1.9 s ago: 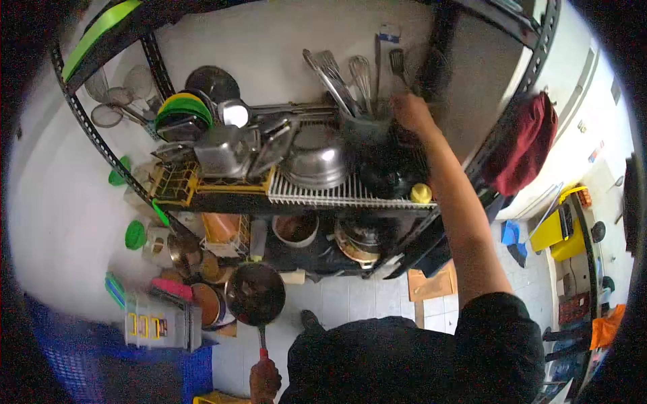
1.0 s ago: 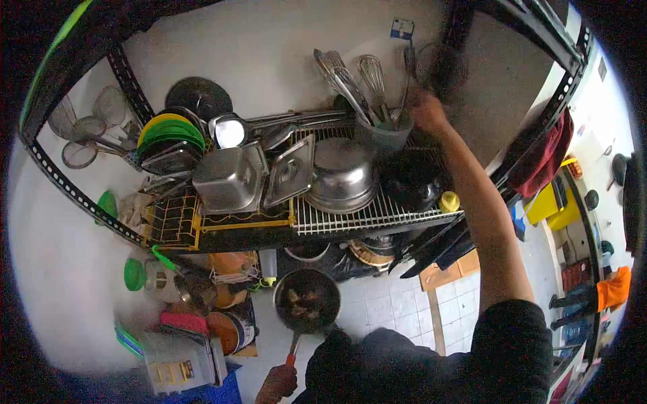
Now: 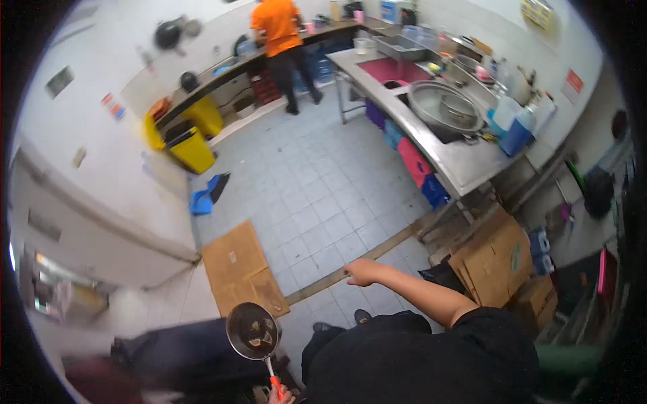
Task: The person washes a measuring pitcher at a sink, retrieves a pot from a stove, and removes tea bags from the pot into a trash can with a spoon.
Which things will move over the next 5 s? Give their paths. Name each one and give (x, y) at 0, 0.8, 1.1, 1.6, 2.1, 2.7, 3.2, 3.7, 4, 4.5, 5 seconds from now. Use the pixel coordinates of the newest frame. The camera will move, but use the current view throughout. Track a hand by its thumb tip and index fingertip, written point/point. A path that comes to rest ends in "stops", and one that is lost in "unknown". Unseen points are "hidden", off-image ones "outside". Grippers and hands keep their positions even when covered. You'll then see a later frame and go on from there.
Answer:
steel saucepan with orange handle: (253, 331) (291, 128) (309, 95) (316, 62) (321, 44) (321, 43) (303, 42) (264, 51) (247, 56) (227, 57) (215, 61)
long twisted bar spoon: hidden hidden hidden hidden hidden hidden (434, 19) (302, 44) (276, 55) (253, 61) (247, 57)
clump of wet tea bags: (259, 336) (294, 131) (312, 99) (318, 64) (321, 45) (323, 44) (304, 43) (264, 52) (248, 57) (228, 57) (215, 62)
single wet tea bag: hidden hidden hidden hidden hidden (323, 42) (306, 41) (265, 50) (248, 54) (229, 55) (216, 60)
left hand: (278, 384)/(278, 377) (275, 161)/(275, 169) (291, 117)/(292, 123) (302, 74)/(304, 77) (305, 51)/(305, 54) (312, 46)/(313, 48) (298, 49)/(300, 50) (262, 60)/(262, 61) (245, 63)/(246, 64) (226, 63)/(228, 63) (212, 69)/(212, 70)
right hand: (349, 284)/(347, 274) (370, 175)/(373, 174) (378, 132)/(379, 133) (389, 64)/(390, 64) (424, 38)/(429, 38) (450, 42)/(453, 41) (436, 14)/(440, 15) (302, 41)/(302, 42) (278, 50)/(277, 52) (254, 57)/(255, 59) (251, 52)/(251, 53)

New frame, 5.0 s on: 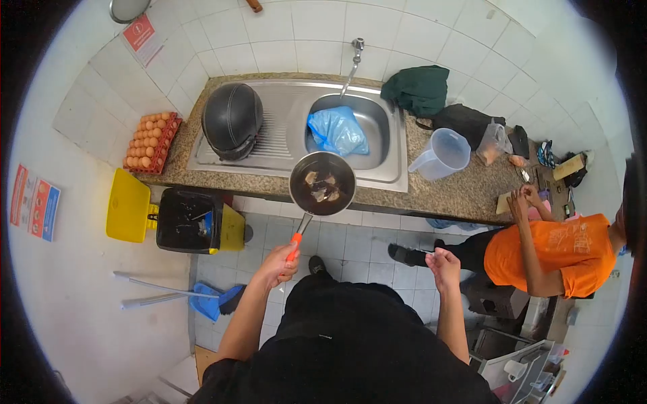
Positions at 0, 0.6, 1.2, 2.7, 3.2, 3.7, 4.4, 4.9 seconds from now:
steel saucepan with orange handle: (322, 184) (321, 175) (340, 171) (442, 97) (412, 96) (286, 159) (155, 260) (147, 256)
long twisted bar spoon: (417, 250) (390, 230) (406, 178) (465, 105) (434, 120) (314, 169) (136, 216) (133, 207)
clump of wet tea bags: (321, 190) (319, 182) (340, 179) (441, 103) (407, 112) (285, 184) (124, 233) hidden
single wet tea bag: (331, 181) (330, 174) (351, 172) (450, 98) (405, 88) (284, 149) (159, 261) (149, 258)
left hand: (296, 241)/(296, 256) (294, 231)/(296, 233) (313, 220)/(305, 234) (411, 123)/(406, 130) (388, 141)/(383, 150) (299, 228)/(298, 243) (182, 297)/(185, 307) (170, 290)/(173, 298)
right hand: (438, 251)/(435, 251) (392, 253)/(390, 249) (420, 210)/(413, 210) (488, 131)/(482, 120) (463, 121)/(456, 121) (348, 146)/(342, 150) (148, 197)/(148, 201) (140, 197)/(141, 196)

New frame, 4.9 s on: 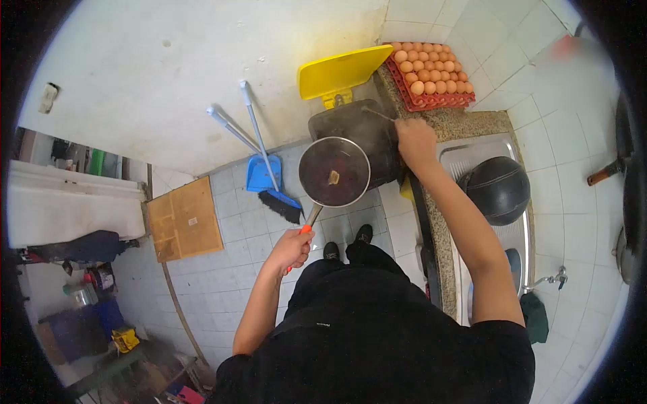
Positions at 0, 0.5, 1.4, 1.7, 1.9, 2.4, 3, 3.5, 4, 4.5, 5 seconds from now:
steel saucepan with orange handle: (335, 173) (339, 164) (342, 170) (343, 171) (342, 171) (346, 172) (346, 170) (359, 185) (426, 257) (474, 352) (502, 378)
long twisted bar spoon: (382, 115) (367, 165) (347, 184) (344, 179) (346, 174) (348, 179) (373, 137) (404, 165) (457, 307) (440, 377) (447, 403)
single wet tea bag: (334, 178) (340, 163) (318, 175) (314, 173) (317, 173) (322, 173) (358, 109) hidden hidden hidden hidden
left hand: (314, 233)/(307, 242) (322, 225)/(316, 234) (328, 233)/(321, 241) (327, 233)/(321, 243) (327, 232)/(321, 241) (330, 234)/(324, 244) (330, 232)/(323, 242) (328, 245)/(320, 255) (364, 274)/(350, 281) (438, 353)/(427, 355) (480, 379)/(472, 381)
right hand: (405, 128)/(403, 126) (392, 174)/(388, 170) (378, 187)/(373, 186) (378, 185)/(372, 184) (380, 181)/(374, 180) (376, 181)/(370, 181) (401, 145)/(396, 143) (416, 190)/(414, 188) (438, 333)/(437, 331) (418, 392)/(419, 391) outside

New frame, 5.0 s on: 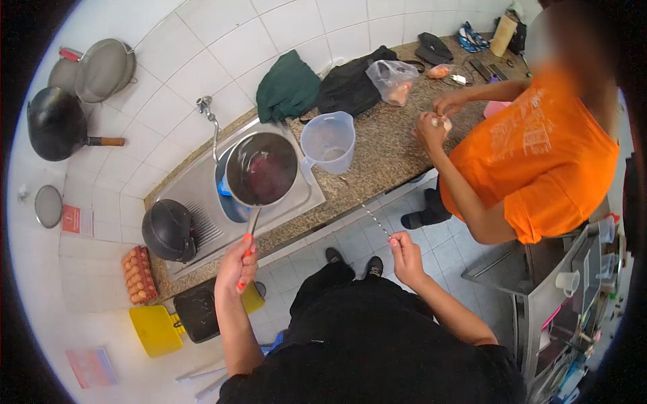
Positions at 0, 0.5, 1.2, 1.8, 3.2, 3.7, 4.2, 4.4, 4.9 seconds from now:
steel saucepan with orange handle: (261, 170) (262, 117) (258, 118) (256, 129) (266, 115) (271, 110) (254, 137) (247, 156) (246, 207)
long twisted bar spoon: (368, 210) (372, 182) (349, 181) (345, 161) (350, 164) (348, 172) (359, 196) (355, 206) (406, 265)
left hand: (247, 236)/(250, 251) (239, 176)/(238, 190) (231, 176)/(230, 189) (232, 191)/(232, 204) (247, 178)/(246, 190) (245, 171)/(245, 183) (236, 196)/(237, 207) (235, 217)/(237, 227) (234, 266)/(237, 277)
right hand: (392, 242)/(391, 241) (380, 205)/(380, 212) (360, 208)/(368, 223) (353, 186)/(360, 202) (356, 193)/(362, 210) (358, 202)/(369, 219) (366, 223)/(374, 241) (365, 235)/(375, 252) (408, 288)/(411, 295)

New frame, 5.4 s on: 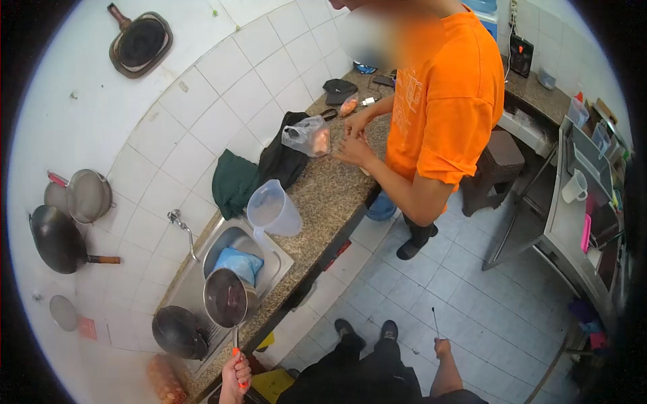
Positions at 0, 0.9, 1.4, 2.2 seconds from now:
steel saucepan with orange handle: (225, 298) (232, 313) (227, 321) (210, 326)
long twisted bar spoon: (436, 323) (459, 291) hidden (411, 317)
left hand: (236, 353)/(239, 360) (243, 367)/(246, 374) (231, 370)/(234, 377) (221, 376)/(219, 381)
right hand: (435, 337)/(436, 345) (462, 306)/(454, 316) unknown

